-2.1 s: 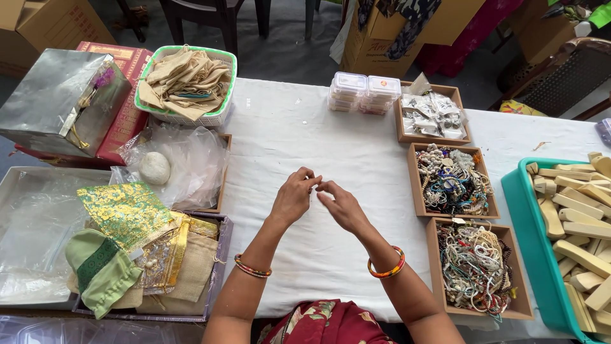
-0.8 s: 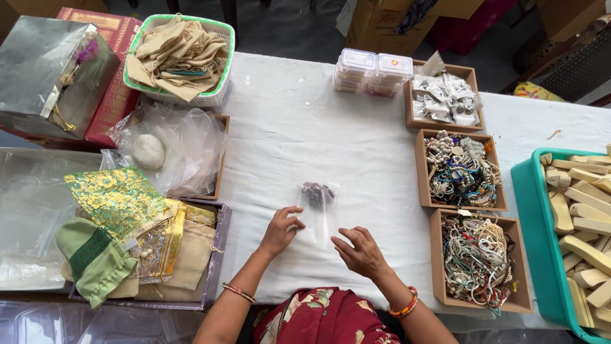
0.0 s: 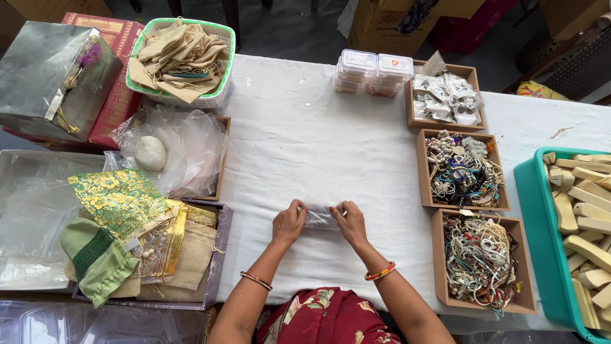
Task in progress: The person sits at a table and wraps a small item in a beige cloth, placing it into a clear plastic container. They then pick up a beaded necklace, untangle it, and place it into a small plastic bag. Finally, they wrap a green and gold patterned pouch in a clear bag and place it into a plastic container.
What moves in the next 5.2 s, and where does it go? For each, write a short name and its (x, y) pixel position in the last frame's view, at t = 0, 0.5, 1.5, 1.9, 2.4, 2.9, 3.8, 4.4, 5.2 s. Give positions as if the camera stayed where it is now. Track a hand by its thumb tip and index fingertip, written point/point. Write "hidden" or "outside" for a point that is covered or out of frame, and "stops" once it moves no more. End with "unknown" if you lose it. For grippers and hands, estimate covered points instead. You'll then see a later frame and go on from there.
small clear plastic bag of beads: (318, 217) (320, 212) (320, 255) (327, 257) (330, 249) (325, 240) (328, 241) (330, 241) (313, 233)
green and gold patterned pouch: (118, 201) (118, 201) (118, 201) (134, 195) (286, 195) (289, 193) (301, 195) (309, 196) (300, 194)
left hand: (306, 208)/(303, 208) (304, 201)/(303, 204) (221, 214)/(224, 196) (145, 207)/(150, 205) (299, 215)/(305, 211) (306, 219)/(316, 205) (319, 224)/(324, 219) (318, 227)/(319, 222) (301, 233)/(287, 220)
right hand: (330, 208)/(335, 213) (330, 205)/(333, 210) (324, 236)/(316, 239) (331, 237)/(323, 238) (337, 231)/(329, 232) (328, 223)/(328, 218) (326, 222)/(325, 219) (337, 217)/(332, 214) (322, 219)/(326, 215)

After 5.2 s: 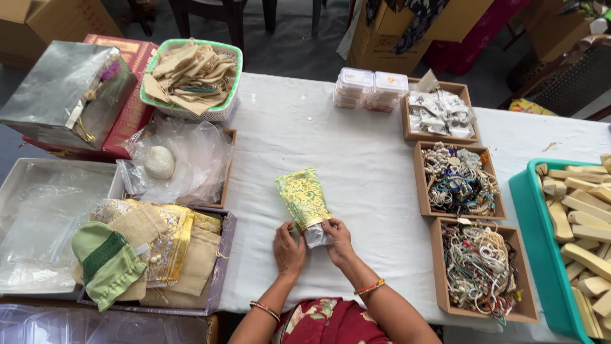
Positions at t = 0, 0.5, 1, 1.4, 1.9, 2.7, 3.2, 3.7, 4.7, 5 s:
small clear plastic bag of beads: (315, 235) (318, 226) (321, 221) (324, 229) hidden hidden hidden hidden hidden hidden
green and gold patterned pouch: (303, 198) (311, 195) (308, 195) (310, 193) (305, 190) (308, 191) (312, 199) (310, 205) stops
left hand: (303, 236)/(290, 223) (308, 223)/(307, 216) (306, 228)/(297, 219) (315, 218)/(318, 211) (293, 220)/(293, 210) (293, 218)/(291, 209) (294, 225)/(294, 218) (291, 221)/(306, 203) (307, 220)/(311, 214) (303, 207)/(300, 203)
right hand: (324, 223)/(328, 219) (327, 217)/(331, 219) (321, 222)/(331, 213) (319, 242)/(323, 225) (303, 226)/(305, 211) (316, 232)/(319, 222) (331, 224)/(331, 218) (329, 219)/(317, 205) (324, 221)/(322, 217) (321, 207)/(323, 209)

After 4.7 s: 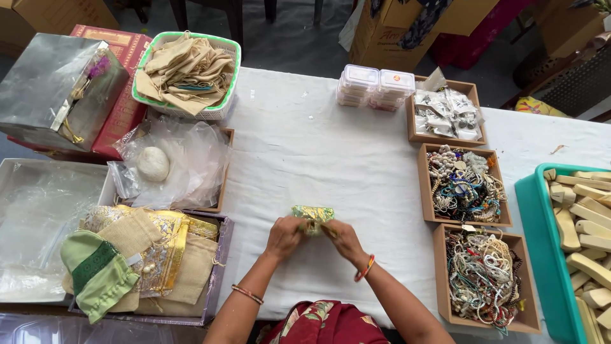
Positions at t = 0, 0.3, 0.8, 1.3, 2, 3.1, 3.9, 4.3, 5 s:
green and gold patterned pouch: (313, 218) (312, 217) (313, 232) (319, 266) (313, 270) (329, 225) (331, 231) (343, 229) (344, 227)
plain clear plastic container: hidden hidden hidden hidden outside outside (90, 283) (279, 222) outside
left hand: (305, 230)/(309, 224) (301, 216)/(298, 210) (303, 226)/(301, 223) (312, 244)/(311, 238) (304, 247)/(296, 234) outside (54, 296)/(52, 283) (281, 226)/(274, 213) outside
right hand: (323, 231)/(321, 226) (319, 216)/(322, 218) (321, 228)/(321, 211) (316, 257)/(315, 243) (307, 266)/(304, 257) (329, 220)/(327, 217) (334, 226)/(330, 223) (345, 226)/(342, 222) (346, 225)/(344, 220)

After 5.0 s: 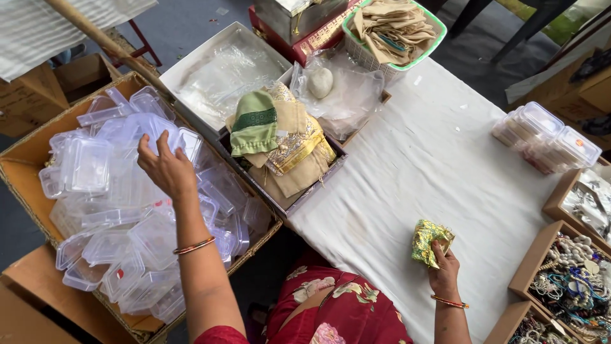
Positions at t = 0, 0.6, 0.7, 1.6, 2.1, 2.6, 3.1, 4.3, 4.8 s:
green and gold patterned pouch: (431, 243) (432, 245) (432, 243) (432, 246) (425, 250) (424, 249) (417, 245) (431, 208) (408, 217)
clear plastic container with red sticker: (158, 239) (159, 242) (160, 244) (392, 208) (403, 203) (404, 198) (410, 206) (405, 209) (406, 218)
plain clear plastic container: (150, 134) (134, 128) (134, 128) (134, 128) hidden hidden hidden hidden hidden
left hand: (179, 149)/(164, 134) (162, 232)/(119, 225) (175, 230)/(130, 223) (385, 226)/(393, 194) (393, 219)/(404, 187) (406, 200)/(384, 174) (391, 213)/(407, 196) (386, 221)/(404, 195) (386, 224)/(409, 198)
right hand: (436, 242)/(434, 238) (437, 244)/(435, 239) (437, 243)/(434, 239) (437, 245)/(434, 240) (433, 250)/(429, 244) (432, 247)/(428, 241) (425, 243)/(423, 235) (439, 205)/(442, 196) (405, 227)/(404, 220)

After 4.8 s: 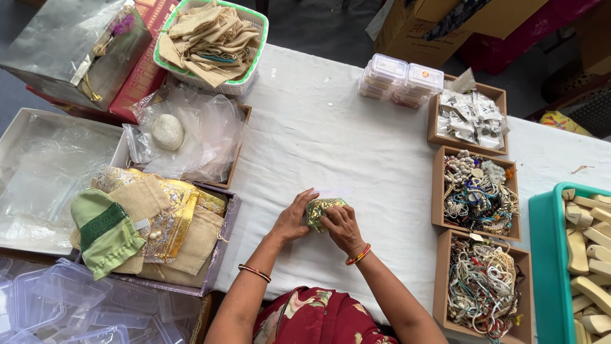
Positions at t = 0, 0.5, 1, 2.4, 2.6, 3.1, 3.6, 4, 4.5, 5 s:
clear plastic container with red sticker: (325, 212) (328, 210) (331, 209) (332, 209) (335, 206) (334, 206) (333, 207) (333, 209) (333, 219) (326, 217)
left hand: (311, 228)/(317, 194) (310, 228)/(319, 195) (326, 238)/(321, 193) (322, 215)/(325, 207) (326, 227)/(326, 216) (323, 228)/(324, 218) (320, 226)/(320, 216) (323, 220)/(329, 198) (324, 221)/(323, 207) (326, 231)/(323, 206)
right hand: (327, 222)/(322, 218) (330, 226)/(328, 223) (334, 236)/(329, 227) (340, 219)/(340, 211) (330, 228)/(334, 210) (342, 227)/(345, 216) (347, 221)/(359, 202) (340, 225)/(339, 198) (336, 232)/(338, 202) (336, 225)/(337, 206)

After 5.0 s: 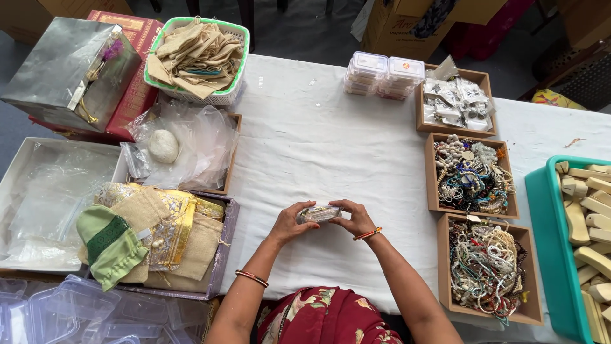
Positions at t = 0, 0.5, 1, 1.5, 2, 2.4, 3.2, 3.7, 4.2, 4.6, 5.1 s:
green and gold patterned pouch: (319, 214) (323, 211) (323, 209) (320, 219) (327, 214) (346, 169) (387, 109) (388, 104) (393, 109) stops
clear plastic container with red sticker: (319, 214) (323, 211) (323, 209) (320, 219) (327, 213) (346, 168) (387, 108) (388, 103) (393, 108) stops
left hand: (319, 228)/(315, 203) (319, 217)/(317, 203) (320, 214)/(316, 203) (316, 227)/(315, 211) (315, 222)/(319, 191) (327, 209)/(322, 179) (326, 210)/(321, 185) (325, 211)/(320, 186) (326, 212)/(322, 188) (313, 224)/(310, 207) (304, 225)/(303, 214)
right hand: (329, 221)/(329, 202) (329, 219)/(329, 200) (329, 216)/(328, 199) (332, 227)/(322, 211) (328, 223)/(332, 191) (356, 174)/(355, 165) (393, 112)/(386, 102) (398, 115)/(393, 95) (366, 234)/(361, 226) (498, 233)/(491, 227) (517, 239)/(526, 243)

